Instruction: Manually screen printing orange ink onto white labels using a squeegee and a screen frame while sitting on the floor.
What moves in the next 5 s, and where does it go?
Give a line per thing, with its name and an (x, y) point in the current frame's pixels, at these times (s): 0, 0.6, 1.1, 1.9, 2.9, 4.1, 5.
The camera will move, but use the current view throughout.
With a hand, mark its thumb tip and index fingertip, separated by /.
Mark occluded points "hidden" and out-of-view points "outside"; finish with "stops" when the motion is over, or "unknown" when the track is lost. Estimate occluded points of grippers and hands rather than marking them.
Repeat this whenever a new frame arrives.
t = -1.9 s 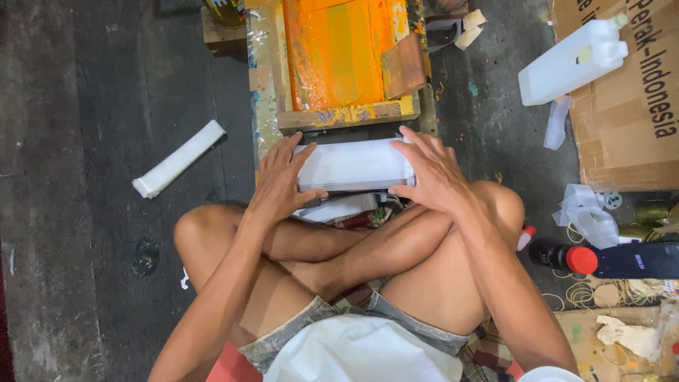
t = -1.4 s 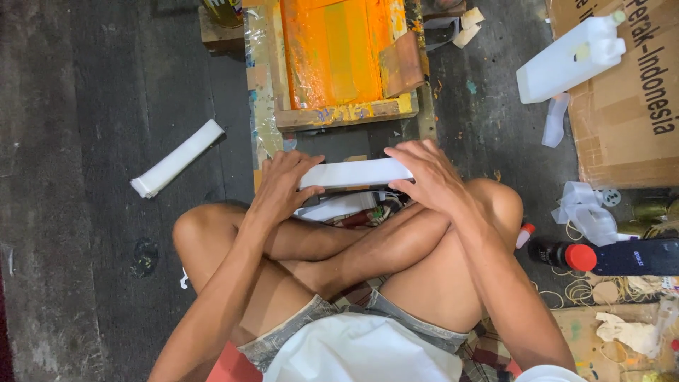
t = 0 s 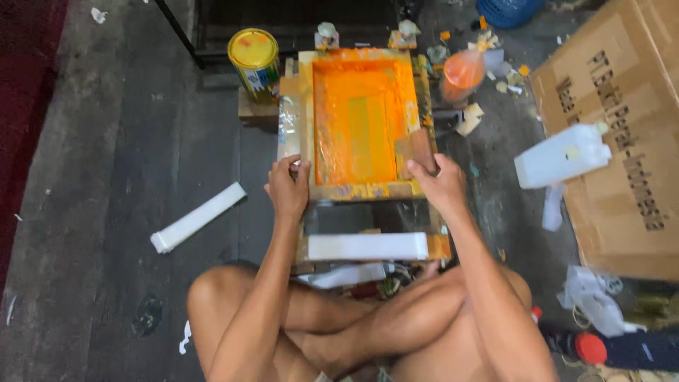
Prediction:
wooden squeegee: (415, 152) (360, 101) (368, 178) (367, 176) (364, 163) (366, 121) (372, 179)
left hand: (308, 162)/(300, 160) (304, 101)/(297, 105) (312, 141)/(301, 139) (312, 148)/(304, 146) (305, 110)/(301, 114) (309, 112)/(299, 114) (322, 150)/(312, 130)
right hand: (410, 165)/(429, 161) (368, 113)/(361, 101) (369, 184)/(368, 161) (369, 185)/(376, 173) (372, 174)/(370, 158) (370, 133)/(373, 120) (378, 183)/(373, 173)

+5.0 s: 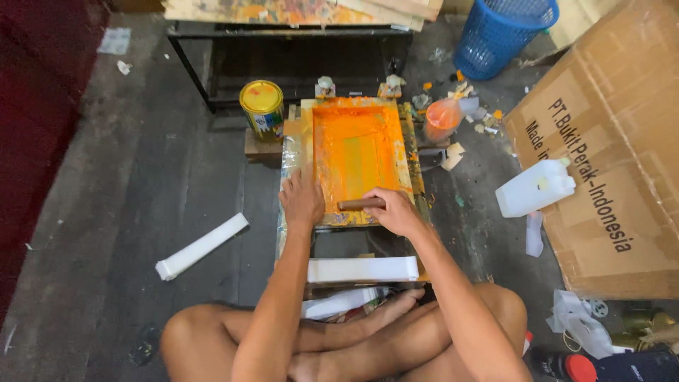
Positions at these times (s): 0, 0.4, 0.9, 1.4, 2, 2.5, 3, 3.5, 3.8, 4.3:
wooden squeegee: (362, 205) (365, 198) (363, 205) (361, 186) (358, 182) (361, 208) (362, 208) (364, 164) (359, 170) (363, 214)
left hand: (318, 181)/(310, 164) (314, 208)/(305, 190) (312, 208)/(302, 189) (311, 168)/(308, 151) (314, 157)/(312, 142) (313, 181)/(307, 161) (313, 197)/(309, 177) (314, 172)/(310, 154) (314, 161)/(312, 144) (313, 173)/(306, 156)
right hand: (368, 210)/(363, 201) (369, 206)/(371, 194) (365, 212)/(369, 208) (371, 194)/(370, 181) (371, 189)/(362, 176) (369, 216)/(366, 207) (366, 215)/(366, 209) (367, 173)/(365, 164) (363, 174)/(356, 164) (369, 219)/(362, 210)

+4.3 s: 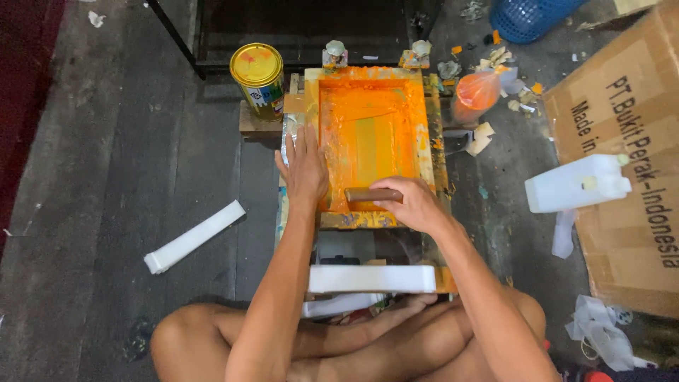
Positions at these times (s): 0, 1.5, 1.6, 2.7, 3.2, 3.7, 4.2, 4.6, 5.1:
wooden squeegee: (375, 196) (379, 141) (376, 130) (378, 188) (377, 178) (374, 125) (373, 188) (380, 191) (372, 179)
left hand: (319, 146)/(311, 126) (320, 142)/(316, 123) (323, 137)/(320, 116) (319, 177)/(310, 155) (320, 161)/(311, 141) (323, 134)/(315, 112) (320, 146)/(315, 125) (322, 176)/(313, 155) (323, 162)/(318, 140)
right hand: (380, 202)/(373, 191) (383, 153)/(384, 143) (382, 143)/(381, 129) (388, 197)/(389, 191) (386, 189)/(385, 167) (379, 135)/(380, 121) (380, 196)/(375, 181) (385, 197)/(385, 178) (378, 188)/(381, 164)

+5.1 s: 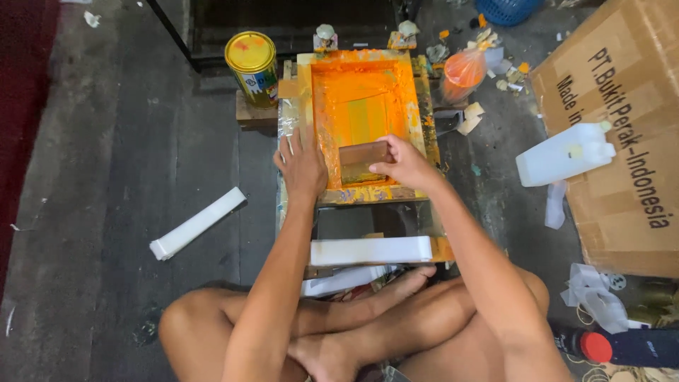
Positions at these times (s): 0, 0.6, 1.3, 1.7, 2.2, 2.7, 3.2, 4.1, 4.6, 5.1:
wooden squeegee: (365, 162) (364, 89) (362, 203) (373, 191) (359, 127) (352, 131) (382, 196) (361, 103) (355, 144) (374, 199)
left hand: (317, 148)/(311, 128) (318, 127)/(311, 104) (312, 152)/(303, 133) (314, 171)/(306, 148) (314, 140)/(304, 118) (316, 135)/(309, 122) (309, 160)/(299, 139) (313, 138)/(304, 117) (306, 134)/(295, 115) (308, 174)/(296, 156)
right hand: (371, 170)/(372, 147) (376, 130)/(382, 117) (376, 187)/(379, 171) (374, 179)/(376, 160) (365, 151)/(367, 130) (365, 164)/(368, 149) (373, 184)/(372, 161) (373, 128)/(373, 113) (369, 172)/(369, 159) (380, 186)/(379, 164)

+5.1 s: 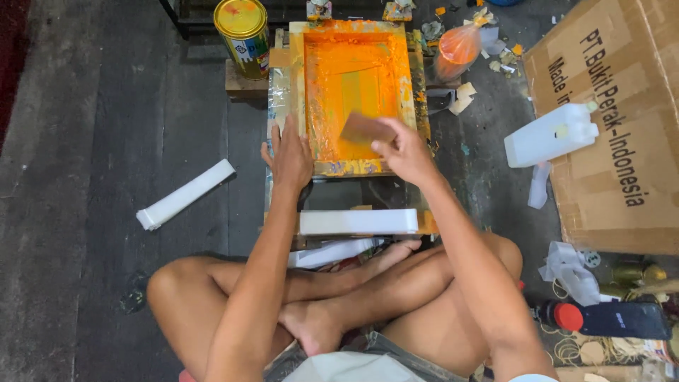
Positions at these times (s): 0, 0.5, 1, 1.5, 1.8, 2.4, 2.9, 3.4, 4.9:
wooden squeegee: (368, 131) (411, 125) (402, 123) stops
wooden screen frame with orange ink: (352, 95) (353, 96) (357, 83) (359, 81) (354, 105) (348, 101) stops
translucent white label strip: hidden hidden (356, 162) (349, 150) (364, 179) (204, 169) (160, 179) (175, 169) (184, 190)
left hand: (302, 134)/(290, 116) (313, 170)/(286, 145) (309, 151)/(264, 114) (307, 128)/(263, 92) (303, 164)/(277, 118) (169, 154)/(193, 195) (162, 216)/(169, 209) (137, 196)/(134, 197) (320, 214)/(321, 200)
right hand: (373, 145)/(372, 123) (414, 143)/(426, 133) (369, 194)/(366, 182) (364, 190)/(362, 187) (426, 173)/(428, 165) (234, 184)/(233, 178) (163, 186)/(174, 161) (213, 146)/(213, 140) (367, 192)/(366, 188)

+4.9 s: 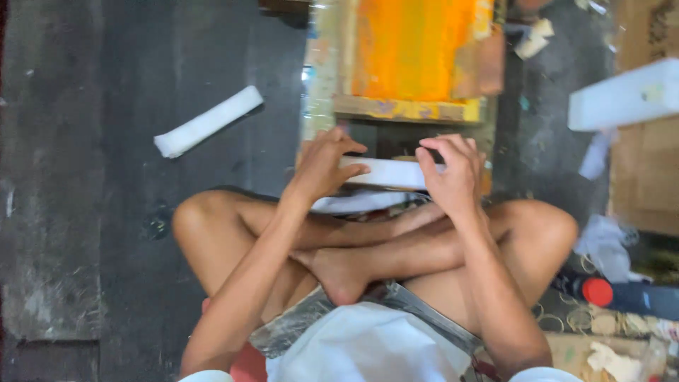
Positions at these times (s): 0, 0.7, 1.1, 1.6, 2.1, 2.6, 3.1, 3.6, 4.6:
wooden screen frame with orange ink: (412, 37) (412, 37) (412, 37) (412, 37) (412, 37) (412, 37) (412, 37) (412, 37) outside
translucent white label strip: hidden (403, 177) (397, 179) (406, 181) (415, 180) (408, 180) (423, 179) (430, 153) (405, 59)
left hand: (360, 170)/(363, 154) (373, 168)/(372, 168) (362, 171)/(368, 168) (379, 185)/(382, 170) (373, 195)/(378, 188) (367, 171)/(376, 159) (404, 194)/(406, 194) (350, 142)/(352, 131) outside
right hand: (421, 152)/(421, 147) (419, 177)/(427, 158) (428, 188)/(423, 180) (461, 184)/(454, 175) (492, 177)/(478, 170) (470, 181)/(469, 167) (477, 180)/(473, 171) (520, 171)/(521, 168) (396, 150)/(398, 128)

